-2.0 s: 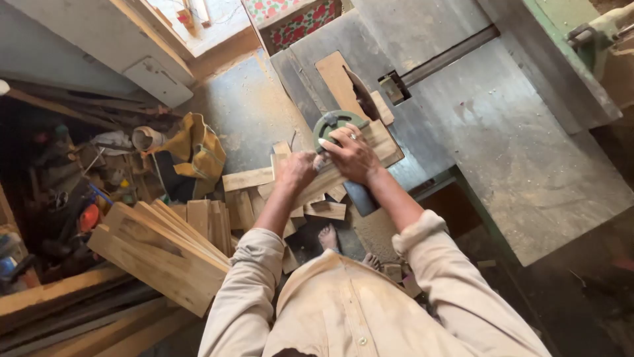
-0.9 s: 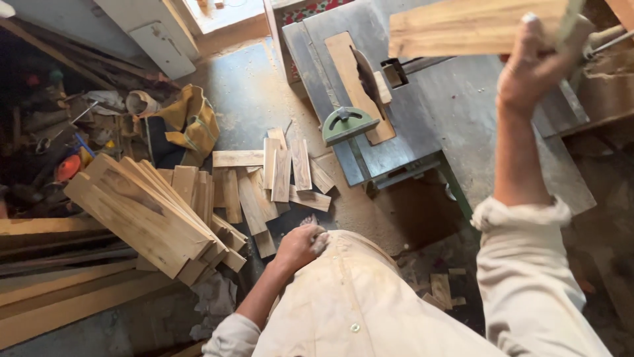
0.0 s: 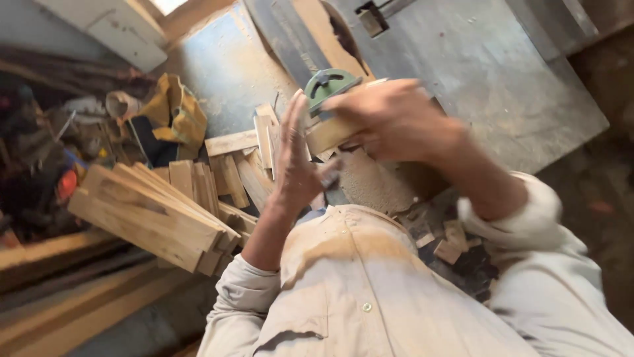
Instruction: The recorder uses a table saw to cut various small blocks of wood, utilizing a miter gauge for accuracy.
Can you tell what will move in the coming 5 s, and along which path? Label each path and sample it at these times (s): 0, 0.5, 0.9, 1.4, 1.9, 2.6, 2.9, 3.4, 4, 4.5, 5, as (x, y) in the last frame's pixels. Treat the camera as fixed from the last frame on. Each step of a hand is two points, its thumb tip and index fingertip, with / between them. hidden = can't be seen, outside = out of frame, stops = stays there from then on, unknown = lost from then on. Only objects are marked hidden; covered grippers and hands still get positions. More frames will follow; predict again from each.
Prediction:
green miter gauge: (330, 88) (330, 88) (335, 82) (333, 83) (330, 78) (331, 77) (330, 75) (328, 74) (327, 72) (325, 71) (323, 68)
short streaked wooden plank: (352, 121) (347, 116) (347, 110) (348, 111) (348, 108) (350, 105) (348, 104) (348, 102) (346, 100) (346, 97) (344, 94)
left hand: (351, 148)/(300, 99) (285, 140)/(289, 142) (293, 137)/(273, 133) (318, 114)/(306, 117) (317, 109)/(306, 116) (318, 106)/(307, 113) (318, 106)/(305, 113) (317, 103)/(303, 113) (315, 102)/(303, 109) (315, 99)/(302, 107) (316, 93)/(301, 103)
right hand: (358, 133)/(328, 103) (314, 135)/(312, 117) (324, 124)/(322, 100) (330, 112)/(321, 94) (328, 107)/(321, 88) (327, 104)/(321, 85) (327, 102)/(320, 84) (327, 99)/(319, 82) (327, 95)/(320, 79) (326, 92)/(319, 77) (324, 88)/(317, 73)

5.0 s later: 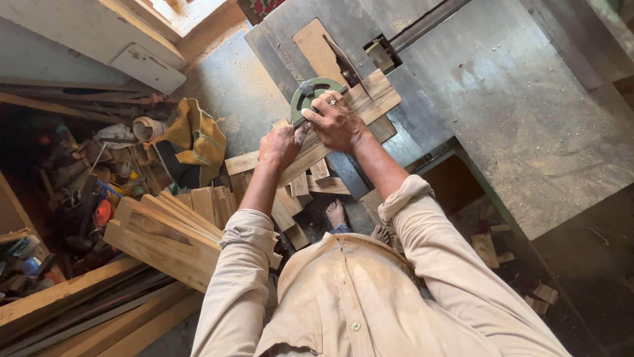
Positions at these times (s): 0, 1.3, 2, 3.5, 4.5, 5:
green miter gauge: (317, 98) (314, 88) (332, 137) stops
short streaked wooden plank: (333, 127) (320, 126) (371, 209) hidden (281, 152) (281, 152)
long wooden plank with dark patch: (170, 238) (170, 238) (170, 238) (115, 307) (133, 297) (245, 272)
left hand: (306, 127)/(294, 136) (301, 119)/(292, 127) (349, 210)/(337, 208) (211, 284)/(196, 294) (218, 285)/(201, 296) (246, 339)/(241, 315)
right hand: (311, 124)/(303, 111) (308, 114)/(300, 101) (408, 194)/(427, 166) unknown

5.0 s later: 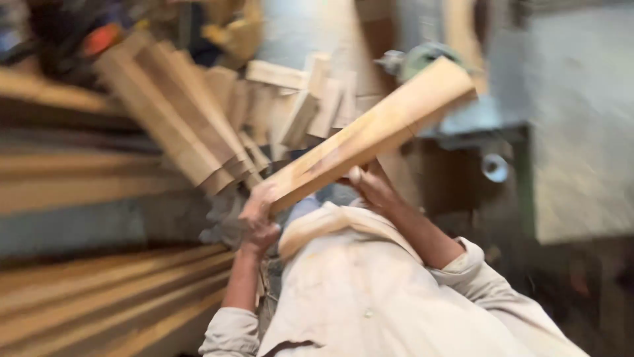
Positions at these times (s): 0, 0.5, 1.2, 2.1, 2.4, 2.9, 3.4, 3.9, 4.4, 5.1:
green miter gauge: (428, 60) (428, 60) (432, 75) (428, 65) (429, 64) (430, 62) (432, 58) (431, 57) (433, 59) (434, 54)
long wooden plank with dark patch: (362, 134) (423, 126) (407, 114) (407, 106) (407, 105) (408, 102) (415, 98) stops
left hand: (269, 215)/(277, 190) (362, 161)/(376, 114) (356, 147)/(375, 96) (412, 91)/(394, 93) (413, 89)/(395, 91) (414, 87)/(397, 88) (417, 82)/(401, 84) (417, 81)/(398, 84) (421, 80)/(402, 84) (418, 78)/(403, 80)
right hand: (353, 172)/(354, 141) (416, 137)/(406, 145) (408, 104)/(420, 78) (427, 85)/(431, 68) (428, 82)/(431, 67) (430, 78)/(434, 65) (435, 75)/(440, 63) (436, 75)/(439, 61) (435, 77)/(438, 59) (438, 72)/(440, 56)

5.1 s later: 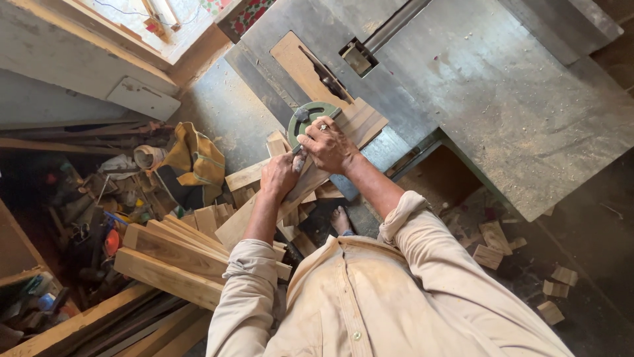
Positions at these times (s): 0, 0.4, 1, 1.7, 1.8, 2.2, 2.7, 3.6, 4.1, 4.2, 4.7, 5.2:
green miter gauge: (311, 121) (310, 120) (309, 118) (308, 116) (308, 115) (307, 113) (307, 111) (299, 109) (323, 164) (317, 175) stops
long wooden plank with dark patch: (303, 174) (302, 172) (301, 170) (299, 168) (299, 168) (298, 166) (296, 166) (288, 171) (315, 219) (326, 225) (508, 207) (466, 2)
left hand: (301, 155)/(297, 160) (301, 154)/(296, 160) (299, 152)/(295, 159) (298, 148)/(295, 153) (297, 148)/(294, 153) (297, 146)/(292, 152) (296, 144)/(290, 151) (292, 140)/(286, 148) (325, 187)/(318, 198) (334, 198)/(327, 208) (447, 242)/(431, 198) (340, 269)/(335, 263)
right hand: (307, 147)/(299, 137) (307, 145)/(298, 135) (304, 144)/(297, 134) (302, 141)/(295, 131) (302, 141)/(295, 131) (302, 138)/(294, 130) (300, 136)/(293, 127) (294, 133)/(288, 124) (340, 183)/(333, 171) (378, 188)/(378, 176) (520, 224)/(542, 220) (489, 7)/outside

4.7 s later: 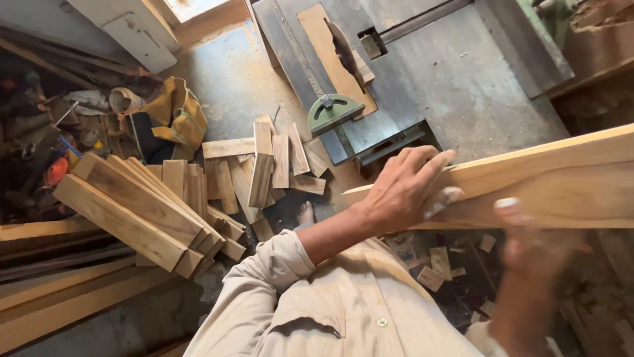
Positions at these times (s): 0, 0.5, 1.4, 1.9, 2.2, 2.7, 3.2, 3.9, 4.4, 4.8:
green miter gauge: (334, 112) (334, 112) (334, 112) (334, 112) (334, 112) (351, 114) (350, 108) (347, 103) stops
long wooden plank with dark patch: (505, 186) (515, 10) (381, 103) (316, 179) (349, 147) (364, 137) (369, 131) (372, 124) stops
left hand: (445, 205)/(443, 164) (323, 227)/(318, 221) (329, 192)/(286, 149) (253, 227)/(240, 215) (276, 197)/(276, 191) (307, 168)/(282, 150) (322, 139)/(309, 142) (326, 132)/(307, 138) stops
right hand: (506, 208)/(528, 203) (534, 19)/(576, 1) (391, 147)/(397, 108) (290, 195)/(283, 182) (311, 185)/(310, 174) (328, 148)/(327, 126) (330, 139)/(331, 116) (329, 132)/(326, 114) (329, 128)/(324, 112) (330, 127)/(325, 111)

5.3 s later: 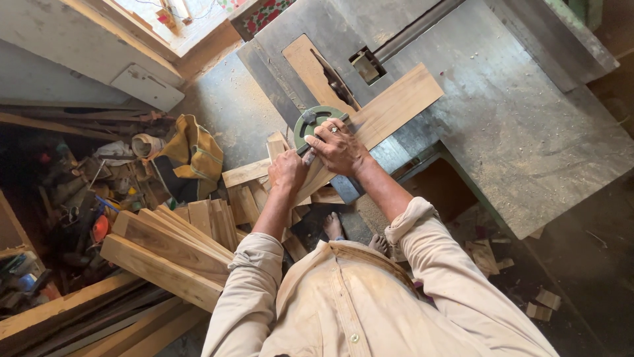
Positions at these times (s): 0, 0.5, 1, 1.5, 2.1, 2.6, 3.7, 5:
green miter gauge: (319, 125) (319, 123) (317, 122) (317, 119) (315, 116) (313, 113) (310, 113) (333, 152)
long wooden plank with dark patch: (357, 134) (357, 131) (355, 128) (355, 126) (354, 120) (351, 118) (319, 150) (293, 301)
pale rectangular wooden block: hidden hidden hidden hidden hidden hidden (394, 84) (384, 114)
left hand: (314, 152)/(297, 161) (314, 149)/(297, 160) (313, 148)/(296, 158) (312, 144)/(294, 157) (307, 143)/(291, 154) (305, 139)/(290, 149) (305, 137)/(289, 149) (274, 311)/(265, 329)
right hand: (314, 149)/(306, 137) (312, 147)/(306, 134) (314, 145)/(306, 132) (312, 142)/(305, 130) (312, 138)/(303, 126) (312, 135)/(302, 123) (307, 136)/(298, 123) (390, 123)/(381, 96)

